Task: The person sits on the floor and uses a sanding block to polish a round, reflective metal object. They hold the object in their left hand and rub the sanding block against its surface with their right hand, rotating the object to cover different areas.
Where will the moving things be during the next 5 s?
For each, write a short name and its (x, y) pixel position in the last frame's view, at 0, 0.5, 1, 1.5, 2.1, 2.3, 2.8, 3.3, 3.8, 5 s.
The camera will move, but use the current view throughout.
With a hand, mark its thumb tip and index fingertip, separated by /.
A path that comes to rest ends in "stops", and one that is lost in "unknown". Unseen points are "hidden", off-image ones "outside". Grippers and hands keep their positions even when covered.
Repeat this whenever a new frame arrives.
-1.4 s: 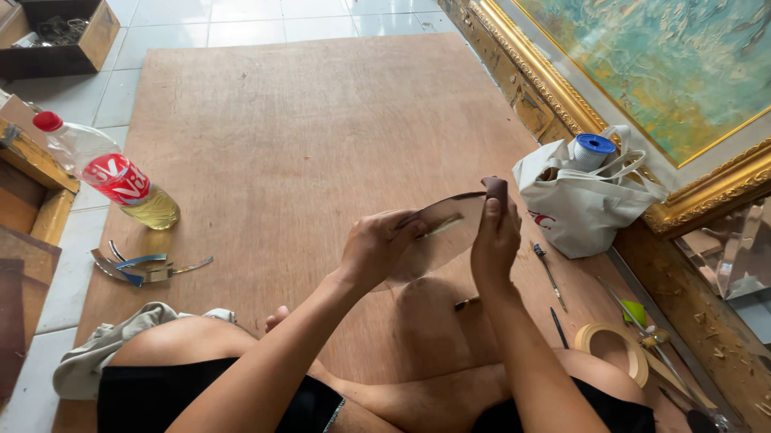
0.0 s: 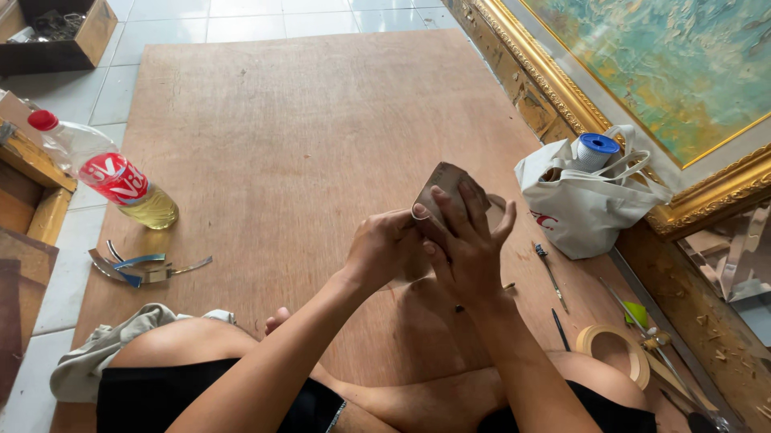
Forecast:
curved reflective plate: (429, 229) (436, 231) (430, 232) (442, 238) (429, 237) (438, 238) (428, 237) (432, 236) (454, 235) (422, 239)
brown sanding block: (435, 218) (479, 199) (433, 220) (490, 200) (447, 210) (479, 201) (443, 215) (454, 207) (509, 196) (445, 205)
left hand: (419, 230)/(425, 218) (425, 226)/(431, 217) (417, 230)/(421, 221) (427, 227)/(434, 218) (427, 225)/(431, 214) (428, 226)/(432, 215) (425, 224)/(430, 217) (425, 227)/(431, 219) (432, 229)/(441, 221) (419, 223)/(422, 215)
right hand: (424, 242)/(415, 208) (469, 214)/(486, 182) (425, 240)/(419, 208) (484, 211)/(499, 187) (441, 227)/(445, 197) (467, 214)/(487, 183) (433, 231)/(435, 198) (443, 224)/(448, 195) (501, 208)/(516, 180) (440, 221)/(445, 190)

